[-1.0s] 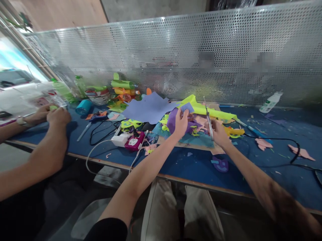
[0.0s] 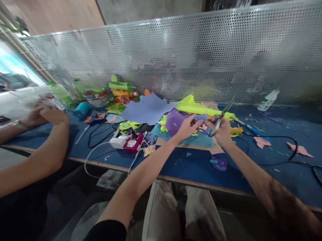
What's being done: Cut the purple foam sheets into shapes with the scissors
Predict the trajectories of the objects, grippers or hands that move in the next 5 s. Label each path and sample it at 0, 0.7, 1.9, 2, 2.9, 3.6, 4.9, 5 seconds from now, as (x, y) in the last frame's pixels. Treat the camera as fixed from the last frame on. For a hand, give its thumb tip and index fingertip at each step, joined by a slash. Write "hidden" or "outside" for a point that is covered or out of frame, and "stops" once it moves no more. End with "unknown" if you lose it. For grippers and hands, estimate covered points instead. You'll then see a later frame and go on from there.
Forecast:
metal scissors: (221, 116) (205, 126) (202, 126) (202, 126) (203, 126) stops
small purple foam piece: (201, 118) (194, 113) (193, 113) (193, 113) (192, 113) (193, 114) (194, 119) (194, 119)
left hand: (204, 121)/(202, 122) (197, 114)/(196, 117) (197, 115)/(196, 118) (196, 114)/(195, 118) (195, 113)/(193, 119) (198, 115)/(197, 120) (199, 119)/(194, 127) (198, 119)/(194, 127)
right hand: (206, 122)/(212, 122) (199, 128)/(202, 131) (199, 128)/(201, 134) (199, 128)/(200, 133) (198, 129)/(201, 133) (199, 129)/(204, 133) (202, 131)/(204, 134) (203, 131)/(204, 134)

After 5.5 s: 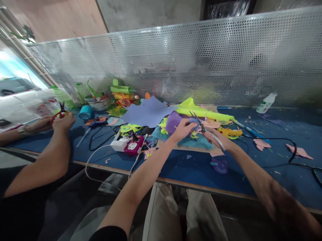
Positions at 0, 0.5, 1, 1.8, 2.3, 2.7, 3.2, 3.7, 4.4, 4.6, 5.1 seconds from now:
metal scissors: (205, 129) (217, 118) (216, 121) (219, 119) (220, 120) (213, 123) (206, 129) stops
small purple foam piece: (194, 123) (194, 123) (199, 127) (203, 122) (203, 121) (193, 115) (194, 116) (193, 115) (195, 118) (196, 118) (197, 121)
left hand: (199, 123)/(195, 131) (199, 124)/(194, 131) (204, 130)/(201, 134) (205, 125)/(197, 130) (205, 124)/(203, 125) (193, 115)/(192, 123) (194, 116)/(192, 124) (194, 116)/(191, 124) (196, 119)/(193, 127) (197, 119)/(194, 127) (199, 121)/(195, 129)
right hand: (202, 135)/(203, 137) (209, 123)/(212, 128) (205, 128)/(211, 126) (206, 126)/(212, 125) (206, 126)/(213, 124) (205, 127)/(208, 129) (201, 132)/(203, 135) (200, 131)/(203, 135) (199, 132)/(205, 135) stops

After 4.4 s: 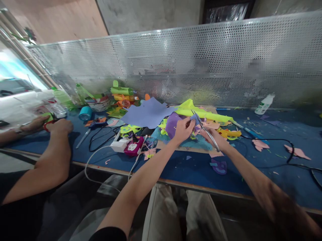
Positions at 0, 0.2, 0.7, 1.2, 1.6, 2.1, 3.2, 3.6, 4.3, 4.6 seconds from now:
metal scissors: (204, 129) (204, 128) (205, 128) (204, 127) (220, 117) (220, 119) (205, 129) stops
small purple foam piece: (195, 118) (195, 119) (197, 122) (197, 122) (200, 126) (202, 125) (194, 121) stops
left hand: (195, 119)/(192, 128) (196, 120)/(193, 128) (198, 122)/(194, 130) (198, 122)/(193, 131) (199, 126)/(197, 132) (202, 127)/(204, 127) (196, 120)/(195, 125) stops
right hand: (199, 132)/(204, 136) (199, 132)/(204, 136) (200, 132)/(205, 137) (199, 130)/(207, 137) (204, 126)/(207, 125) (204, 126)/(211, 125) (200, 133)/(203, 136) (199, 133)/(204, 136) (200, 132)/(206, 138) (199, 133)/(204, 137)

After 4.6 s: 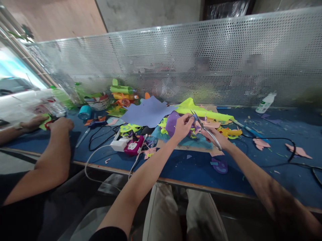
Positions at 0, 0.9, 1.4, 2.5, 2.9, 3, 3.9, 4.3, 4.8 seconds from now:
metal scissors: (205, 129) (205, 128) (205, 128) (205, 128) (206, 128) (206, 127) (217, 118) (218, 118) (222, 119)
small purple foam piece: (194, 118) (195, 118) (197, 122) (197, 121) (197, 122) (198, 123) (202, 124) stops
left hand: (195, 117)/(194, 123) (195, 119)/(194, 125) (197, 121)/(195, 126) (198, 121)/(195, 126) (198, 121)/(194, 127) (199, 122)/(197, 127) (203, 124)/(201, 126) (205, 125)/(201, 128) (204, 126)/(200, 133)
right hand: (200, 132)/(204, 136) (201, 130)/(206, 136) (201, 132)/(205, 135) (202, 131)/(204, 136) (202, 131)/(206, 136) (202, 129)/(208, 136) (205, 124)/(208, 125) (207, 124)/(209, 124) (209, 122)/(211, 124)

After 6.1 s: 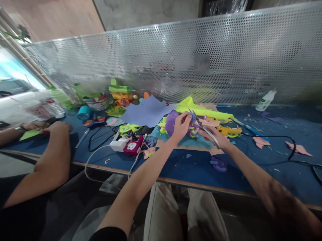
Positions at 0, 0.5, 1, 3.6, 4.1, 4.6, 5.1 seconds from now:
small purple foam piece: (192, 117) (193, 117) (193, 117) (197, 122) stops
left hand: (192, 115)/(189, 122) (193, 115)/(189, 123) (194, 116)/(191, 124) (197, 120)/(194, 127) (196, 120)/(191, 127) stops
right hand: (198, 132)/(201, 134) (199, 132)/(203, 135) (198, 132)/(204, 135) (204, 132)/(204, 138) (199, 131)/(208, 135) (202, 133)/(202, 136) (201, 133)/(206, 138)

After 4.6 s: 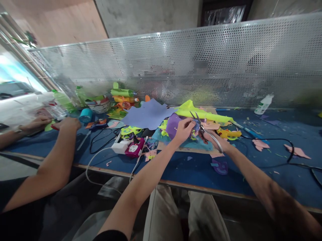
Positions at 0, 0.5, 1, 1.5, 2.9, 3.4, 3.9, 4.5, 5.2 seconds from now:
metal scissors: (203, 130) (203, 130) (211, 121) (218, 118) (202, 130) stops
small purple foam piece: (196, 125) (196, 124) (196, 125) (202, 125) (191, 120) (191, 120) (189, 117) (194, 120) (194, 121)
left hand: (196, 122)/(191, 129) (196, 122)/(191, 129) (197, 122)/(191, 129) (203, 128)/(198, 132) (196, 121)/(191, 128) (195, 118)/(191, 126) (191, 116)/(190, 124) (197, 120)/(194, 128) (198, 121)/(195, 128)
right hand: (202, 135)/(203, 139) (202, 135)/(206, 141) (203, 126)/(205, 132) (205, 126)/(209, 125) (197, 134)/(200, 136) (197, 134)/(198, 136) (196, 134)/(198, 135) (198, 133)/(200, 139) (200, 133)/(200, 141)

